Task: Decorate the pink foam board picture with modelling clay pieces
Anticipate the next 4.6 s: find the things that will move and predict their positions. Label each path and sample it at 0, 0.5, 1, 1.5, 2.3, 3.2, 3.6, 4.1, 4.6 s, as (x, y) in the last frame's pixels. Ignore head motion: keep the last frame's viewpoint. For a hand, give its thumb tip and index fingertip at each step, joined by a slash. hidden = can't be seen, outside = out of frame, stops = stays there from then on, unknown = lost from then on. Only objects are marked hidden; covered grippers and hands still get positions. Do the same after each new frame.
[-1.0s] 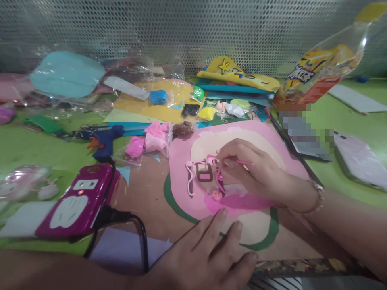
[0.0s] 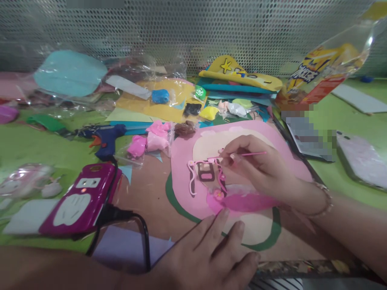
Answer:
thin pink clay sculpting tool: (241, 155) (240, 153) (239, 150) (237, 150) (237, 150) (240, 152) (238, 150) (240, 151) (241, 147)
right hand: (233, 155)/(226, 157) (231, 154)/(227, 154) (232, 149)/(229, 151) (230, 148)/(228, 150) (232, 148)/(229, 150) (233, 151)/(229, 152) (231, 150)/(228, 150) (232, 151)/(229, 150) (232, 144)/(230, 144)

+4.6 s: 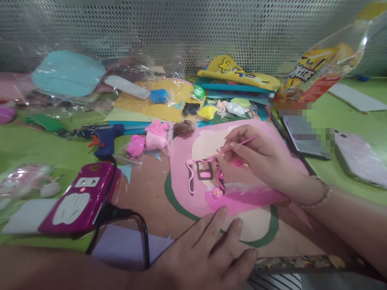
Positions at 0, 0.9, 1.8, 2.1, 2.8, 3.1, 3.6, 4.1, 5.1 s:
thin pink clay sculpting tool: (239, 145) (243, 147) (243, 158) (241, 159) (242, 159) (241, 161) (241, 162) (245, 158) (240, 161)
right hand: (230, 143)/(228, 143) (235, 147)/(232, 142) (239, 162)/(232, 160) (238, 163)/(230, 161) (238, 163)/(231, 162) (237, 165)/(229, 163) (237, 166)/(229, 164) (240, 163)/(234, 162) (235, 164)/(227, 165)

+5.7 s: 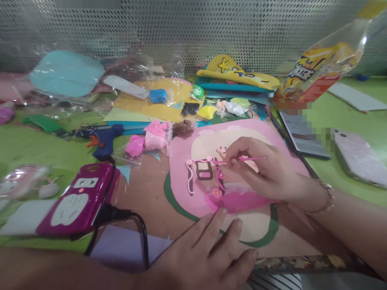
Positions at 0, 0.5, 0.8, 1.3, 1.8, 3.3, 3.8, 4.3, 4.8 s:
thin pink clay sculpting tool: (241, 160) (240, 160) (241, 161) (244, 149) (240, 153) (238, 151) (250, 148) (271, 124) (266, 117)
left hand: (231, 273)/(251, 252) (233, 274)/(251, 252) (232, 274)/(252, 253) (233, 272)/(251, 252) (232, 274)/(252, 252) (232, 273)/(251, 251) (231, 284)/(253, 251) (223, 223)/(233, 203) unknown
right hand: (237, 164)/(229, 163) (235, 164)/(227, 164) (237, 164)/(229, 164) (233, 152)/(229, 152) (231, 155)/(225, 155) (230, 153)/(225, 151) (244, 147)/(235, 147) (265, 126)/(260, 123) (268, 117)/(261, 107)

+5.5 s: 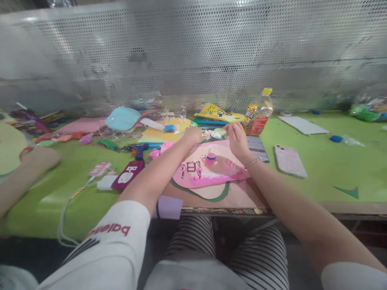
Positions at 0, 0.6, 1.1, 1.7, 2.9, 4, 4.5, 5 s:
small clear bag of yellow clay: (197, 138) (198, 138) (199, 144) (200, 149) (201, 153) (201, 153) (205, 149) (203, 151)
left hand: (206, 140)/(200, 135) (204, 135)/(203, 139) (203, 136)/(200, 142) (210, 146)/(203, 152) (206, 147)/(205, 155) (207, 146)/(207, 152) (208, 142)/(206, 143) (205, 142)/(201, 149)
right hand: (230, 127)/(224, 133) (215, 139)/(208, 132) (211, 142)/(202, 134) (211, 143)/(209, 147) (208, 146)/(211, 151) (208, 146)/(212, 151) (208, 143)/(212, 148) (203, 149)/(211, 151)

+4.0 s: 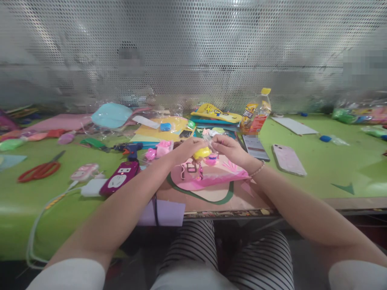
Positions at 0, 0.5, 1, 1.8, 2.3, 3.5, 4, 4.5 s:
left hand: (211, 143)/(209, 151) (212, 139)/(209, 140) (209, 139)/(204, 147) (211, 140)/(203, 147) (212, 142)/(204, 149) (207, 143)/(202, 148) (209, 140)/(203, 141) (207, 141)/(203, 150)
right hand: (212, 143)/(216, 149) (212, 140)/(216, 146) (207, 146)/(215, 149) (206, 148)/(212, 152) (204, 150)/(215, 152) (211, 147)/(213, 154) (212, 145)/(216, 153) (212, 143)/(217, 151)

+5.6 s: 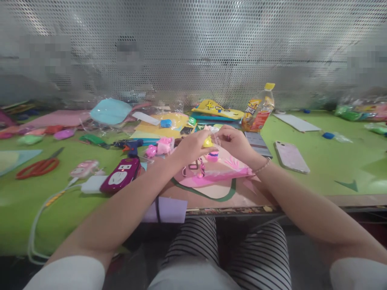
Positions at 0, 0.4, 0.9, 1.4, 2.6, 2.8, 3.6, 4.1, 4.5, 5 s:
thin pink clay sculpting tool: hidden hidden hidden hidden hidden hidden (226, 152) (223, 155) (222, 157) (220, 159)
small clear bag of yellow clay: (208, 143) (207, 140) (209, 145) (208, 146) (206, 147) (206, 146) (186, 137) (189, 140) (193, 142) (194, 145)
left hand: (217, 151)/(212, 138) (216, 149)/(212, 137) (217, 150)/(209, 147) (216, 150)/(208, 147) (214, 151)/(207, 146) (214, 151)/(206, 145) (192, 141)/(184, 136) (193, 144)/(186, 139) (193, 147)/(193, 137) (193, 149)/(193, 140)
right hand: (216, 140)/(215, 142) (217, 140)/(216, 142) (219, 143)/(219, 148) (217, 143)/(217, 147) (215, 144)/(215, 148) (214, 143)/(215, 148) (217, 132)/(223, 141) (211, 140)/(213, 144) (208, 143)/(209, 146) (207, 150)/(208, 147)

